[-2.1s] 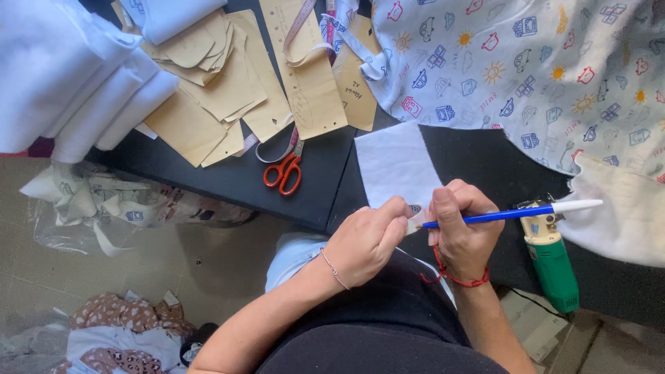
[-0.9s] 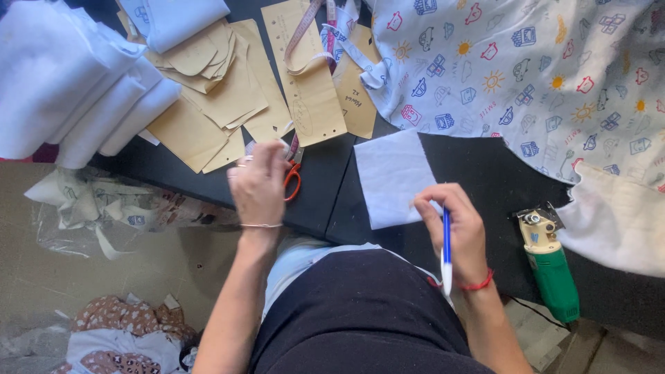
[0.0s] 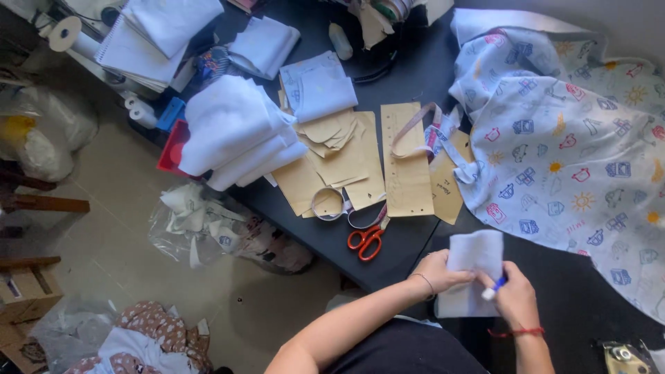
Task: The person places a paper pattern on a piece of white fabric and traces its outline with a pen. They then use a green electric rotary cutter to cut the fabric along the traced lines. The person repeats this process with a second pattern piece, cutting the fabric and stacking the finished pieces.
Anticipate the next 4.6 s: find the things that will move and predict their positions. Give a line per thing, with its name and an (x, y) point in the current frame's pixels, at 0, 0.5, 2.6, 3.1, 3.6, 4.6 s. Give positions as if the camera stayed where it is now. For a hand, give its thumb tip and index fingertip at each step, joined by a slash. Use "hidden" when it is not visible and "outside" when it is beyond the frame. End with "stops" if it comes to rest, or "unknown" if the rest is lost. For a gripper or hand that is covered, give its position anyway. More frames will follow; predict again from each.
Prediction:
blue pen with white cap: (496, 287) (492, 278) (472, 297) stops
small folded white fabric piece: (473, 270) (331, 90) (322, 98) stops
large printed fabric with white reverse: (566, 156) (566, 156) outside outside outside (646, 221)
left hand: (474, 277)/(460, 266) (321, 92)/(292, 66) (479, 215)/(470, 211) (492, 341)/(479, 334) (501, 197)/(500, 189) (508, 200)/(503, 176)
right hand: (475, 273)/(489, 274) (493, 284)/(502, 278) outside unknown

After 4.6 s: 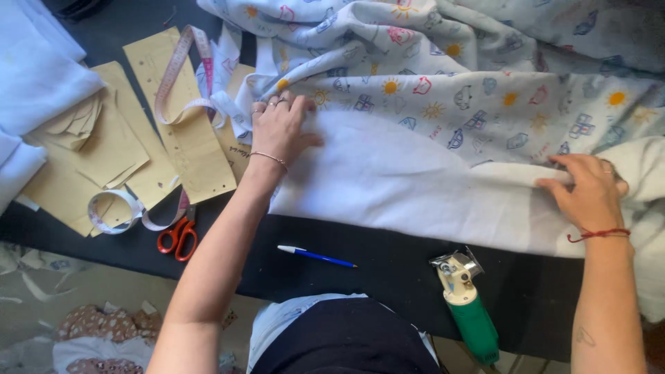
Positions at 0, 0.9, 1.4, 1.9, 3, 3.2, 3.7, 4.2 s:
blue pen with white cap: (317, 257) (317, 257) (317, 257) (306, 258) (385, 261) stops
roll of tape: (112, 211) (112, 211) (112, 211) (112, 211) (112, 211) (112, 211) (110, 233) (151, 225)
large printed fabric with white reverse: (457, 130) (460, 117) (426, 124) (341, 164) stops
tapered paper sleeve pattern marked 2: (140, 140) (140, 140) (140, 140) (134, 145) (167, 146) (165, 140) (161, 145) (161, 145)
left hand: (325, 140)/(306, 113) (287, 148)/(272, 131) (372, 206)/(368, 171) (169, 228)/(172, 221) (170, 224)/(184, 224) (165, 219)/(171, 223) (128, 229)/(115, 207) (133, 200)/(122, 191)
right hand: (541, 187)/(553, 164) (576, 160)/(560, 142) (393, 212)/(398, 206) (328, 269)/(332, 264) (350, 264)/(355, 268) stops

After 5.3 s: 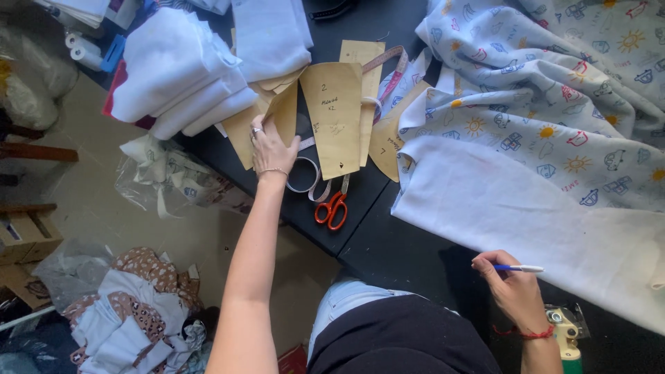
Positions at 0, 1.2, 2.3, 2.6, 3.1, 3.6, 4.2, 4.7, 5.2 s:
blue pen with white cap: (509, 268) (632, 268) (625, 255) (622, 247) (613, 246) (640, 254) (652, 293) (624, 278) (593, 261)
large printed fabric with white reverse: (540, 151) (540, 151) (540, 151) (540, 151) (540, 151) (617, 169) (625, 194) (608, 206) (577, 189)
large brown paper trouser pattern: (279, 114) (553, 192) (525, 203) (519, 206) (516, 205) (518, 210) (518, 210) (518, 210) (505, 221)
long rectangular paper pattern: (365, 88) (365, 88) (365, 88) (365, 88) (361, 71) (355, 46) stops
wide paper sleeve pattern marked L: (390, 137) (390, 137) (390, 137) (389, 131) (384, 94) (391, 96) stops
pink and white measuring tape: (387, 78) (387, 78) (387, 78) (387, 78) (367, 66) (388, 48) stops
left hand: (292, 138)/(270, 122) (509, 269)/(509, 242) (423, 183)/(423, 180) (403, 173)/(392, 152) (373, 129)/(352, 97) (416, 205)/(409, 191) (419, 210)/(408, 206) (414, 219)/(409, 212) (420, 208)/(408, 195)
right hand: (477, 260)/(474, 267) (571, 248)/(579, 239) (580, 248)/(594, 252) (590, 251)/(600, 255) (588, 251)/(594, 251) (599, 260)/(612, 260) (621, 301)/(628, 306) (590, 274)/(600, 281) (564, 266)/(572, 275)

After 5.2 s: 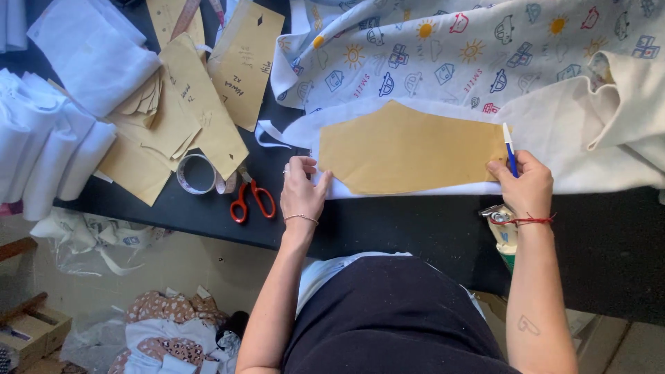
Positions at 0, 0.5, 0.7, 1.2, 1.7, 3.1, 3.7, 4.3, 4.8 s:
blue pen with white cap: (510, 152) (512, 145) (514, 148) (515, 146) (345, 119) (420, 83) (472, 116) (530, 163) (545, 196)
left hand: (328, 172)/(312, 164) (390, 179)/(388, 148) (395, 179)/(394, 146) (384, 179)/(391, 148) (378, 181)/(387, 150) (387, 179)/(387, 145) (402, 178)/(391, 145) (482, 162)/(486, 154) (470, 168)/(473, 159)
right hand: (492, 164)/(502, 170) (490, 162)/(503, 159) (487, 163)/(505, 156) (488, 162)/(510, 151) (353, 131)/(354, 132) (401, 84)/(403, 88) (459, 109)/(456, 110) (518, 145)/(518, 142) (527, 176)/(525, 172)

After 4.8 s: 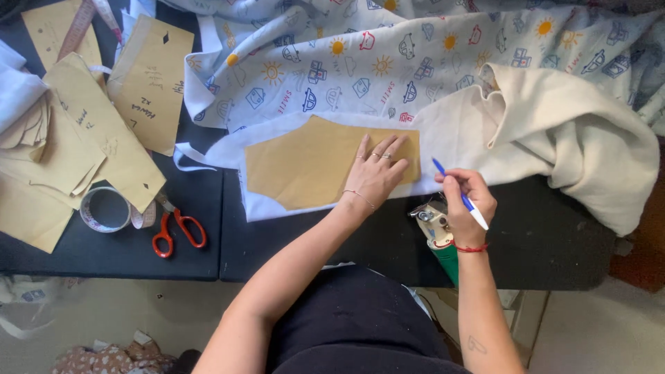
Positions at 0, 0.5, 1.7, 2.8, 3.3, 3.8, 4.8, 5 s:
blue pen with white cap: (460, 194) (322, 197) (280, 189) (528, 246) outside outside (375, 298) (262, 223)
large brown paper trouser pattern: (327, 163) (327, 163) (327, 163) (490, 161) outside outside stops
green electric rotary cutter: (441, 241) (441, 241) (441, 241) (441, 241) (441, 241) (441, 241) (441, 241) (462, 237)
left hand: (399, 174)/(400, 165) (293, 196)/(293, 192) (257, 172)/(263, 174) unknown
right hand: (444, 178)/(442, 174) (308, 207)/(303, 200) (266, 194)/(259, 193) (523, 216)/(534, 213) outside outside (481, 350)/(500, 341) (457, 275)/(493, 261)

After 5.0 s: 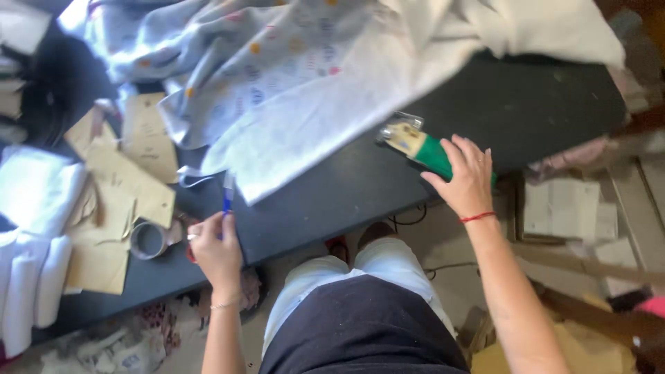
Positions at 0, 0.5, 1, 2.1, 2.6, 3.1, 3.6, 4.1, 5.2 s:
blue pen with white cap: (228, 197) (181, 193) stops
green electric rotary cutter: (428, 151) (442, 170) (423, 159) (387, 90) (409, 45) (381, 51) (340, 63) (310, 72) (271, 84)
left hand: (229, 217)/(224, 215) (245, 193)/(242, 181) (355, 143)/(352, 121) (351, 139)/(346, 121) (341, 130)/(341, 120) (342, 132)/(342, 121) (255, 137)/(256, 133) (250, 146)/(249, 138) (246, 155)/(245, 142)
right hand: (425, 176)/(442, 142) (423, 164)/(422, 158) (383, 155)/(409, 139) (342, 95)/(366, 80) (399, 56)/(385, 44) (373, 61)/(355, 51) (330, 75)/(316, 62) (288, 90)/(284, 75) (263, 93)/(248, 85)

